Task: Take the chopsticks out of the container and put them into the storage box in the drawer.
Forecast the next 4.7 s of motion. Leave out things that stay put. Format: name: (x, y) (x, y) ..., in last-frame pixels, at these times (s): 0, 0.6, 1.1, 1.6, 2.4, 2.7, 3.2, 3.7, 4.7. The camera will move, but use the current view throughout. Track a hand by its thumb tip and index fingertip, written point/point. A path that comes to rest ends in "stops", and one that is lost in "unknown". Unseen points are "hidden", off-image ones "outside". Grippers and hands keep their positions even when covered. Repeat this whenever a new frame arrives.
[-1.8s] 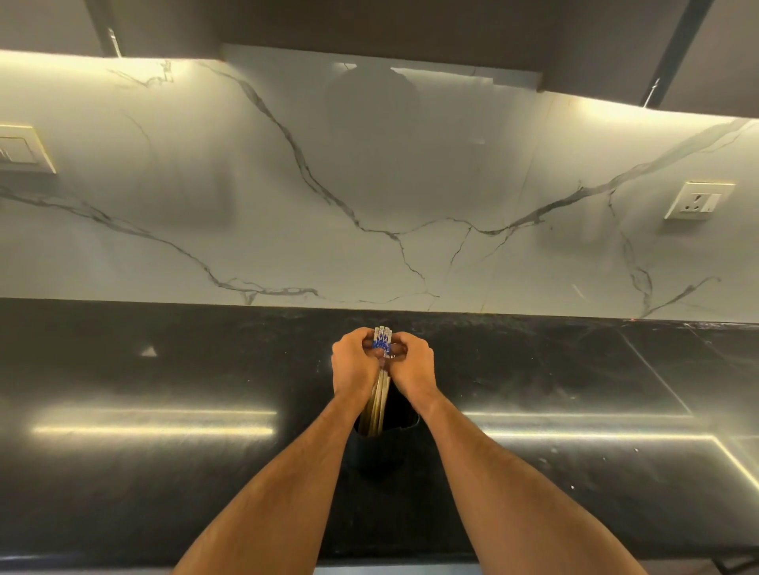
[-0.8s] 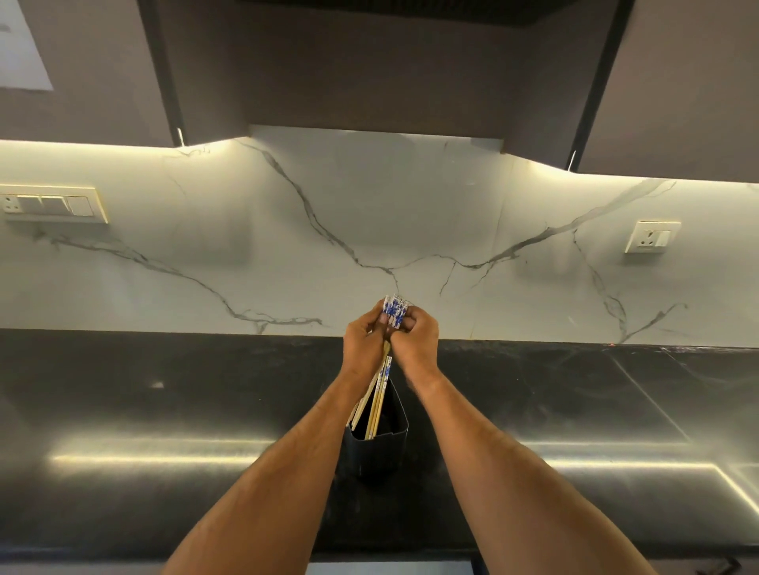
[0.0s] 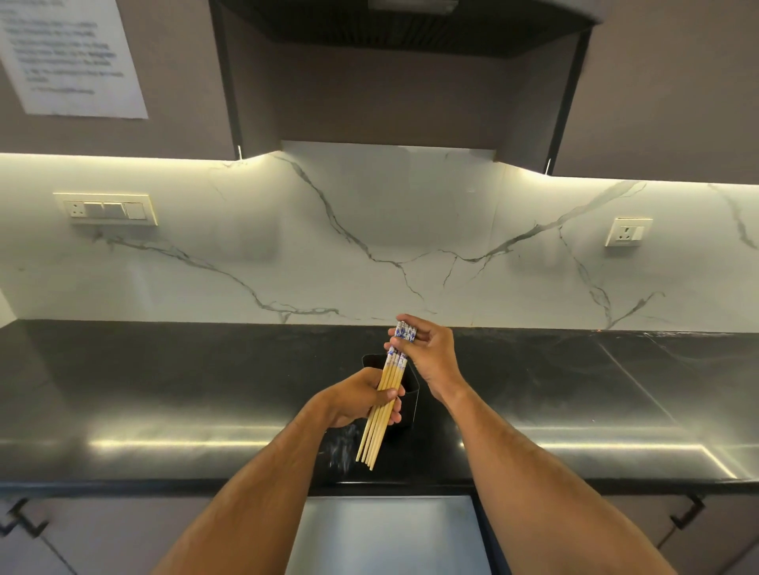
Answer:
large bunch of wooden chopsticks: (387, 392) (375, 442) (333, 437) (352, 463) outside outside outside outside outside
left hand: (394, 391)/(402, 396) (383, 440)/(391, 443) (356, 444)/(366, 428) (366, 488)/(378, 463) outside outside outside outside outside
right hand: (395, 344)/(400, 320) (393, 376)/(398, 354) (384, 443)/(385, 418) (403, 473)/(401, 471) outside outside outside outside outside

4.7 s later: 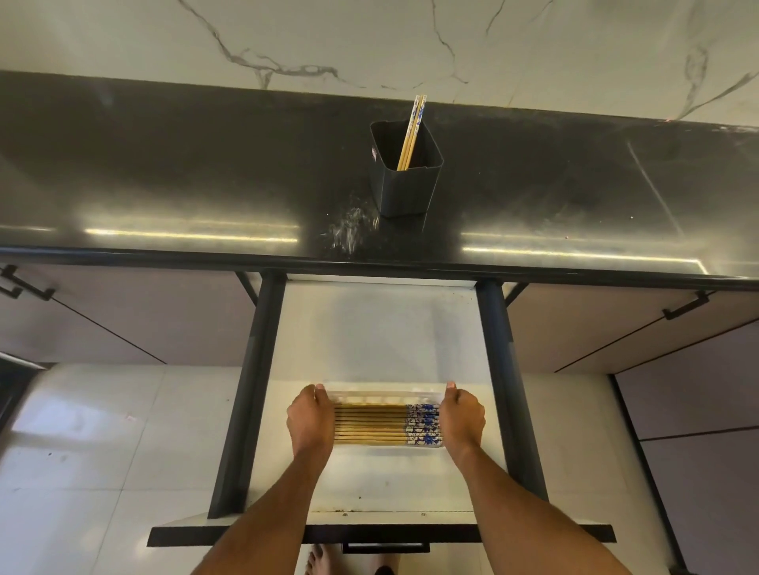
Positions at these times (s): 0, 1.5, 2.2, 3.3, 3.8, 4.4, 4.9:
small bunch of wooden chopsticks: (412, 134) (412, 134) (412, 134) (410, 99) (393, 98) (392, 76) (387, 93)
single wooden chopstick: hidden hidden hidden hidden outside (417, 11) (405, 45)
left hand: (320, 386)/(329, 395) (387, 191)/(380, 176) (420, 106)/(417, 105) (421, 88)/(425, 95) (409, 75)/(413, 76) (375, 30)/(390, 22) (367, 50)/(379, 48)
right hand: (452, 383)/(441, 399) (424, 210)/(440, 189) (431, 93)/(442, 73) (433, 20)/(433, 15) outside (484, 61)/(490, 46) (455, 97)/(457, 75)

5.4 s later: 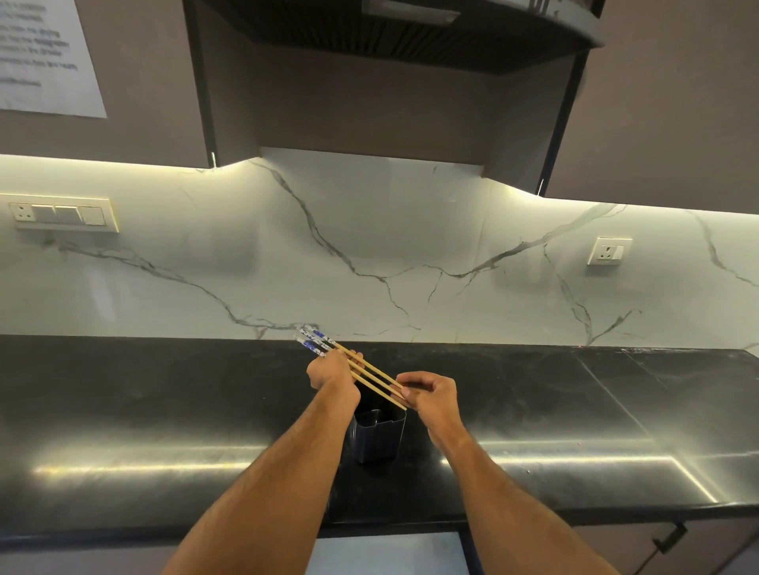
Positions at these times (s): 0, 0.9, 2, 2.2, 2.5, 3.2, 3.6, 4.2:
small bunch of wooden chopsticks: (355, 366) (362, 428) (328, 475) (333, 496) outside outside stops
left hand: (338, 355)/(344, 354) (371, 403)/(378, 413) (329, 489)/(329, 487) (328, 511)/(330, 510) outside outside outside outside
right hand: (402, 394)/(397, 382) (361, 372)/(360, 355) (357, 477)/(356, 476) (370, 510)/(366, 516) outside outside outside outside

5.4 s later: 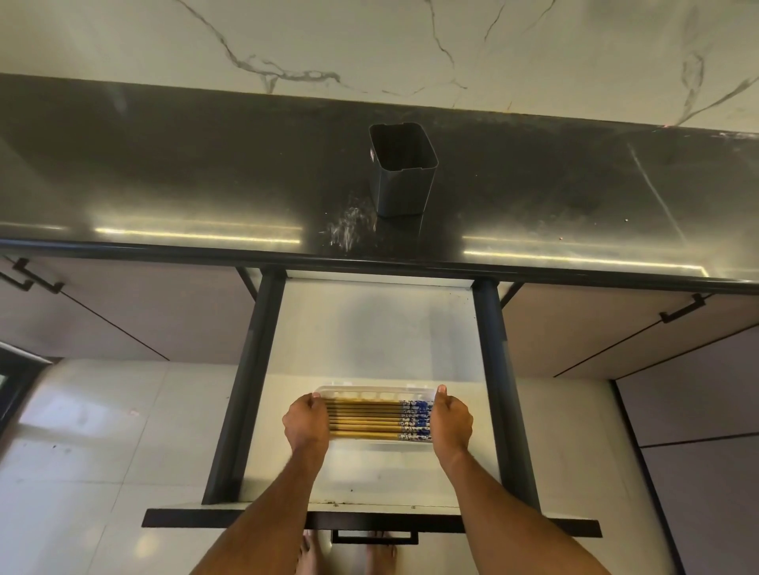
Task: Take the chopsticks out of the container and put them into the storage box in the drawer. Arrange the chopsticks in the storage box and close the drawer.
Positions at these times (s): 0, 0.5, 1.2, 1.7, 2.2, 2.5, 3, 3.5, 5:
kitchen drawer with white interior: (374, 397) (374, 397) (374, 397) (374, 397) (374, 397) (373, 396) (376, 355) (377, 321) (379, 299)
left hand: (315, 392)/(323, 403) (339, 393)/(325, 376) (347, 481)/(337, 443) outside/(340, 556) outside/(353, 537) outside/(368, 527) (364, 505)/(374, 458) (366, 413)/(375, 378) unknown
right hand: (442, 388)/(433, 403) (420, 391)/(440, 374) (394, 481)/(419, 437) outside/(400, 563) (387, 572)/(382, 529) (389, 557)/(381, 514) (392, 486)/(383, 449) (391, 395)/(386, 372) (390, 300)/(388, 298)

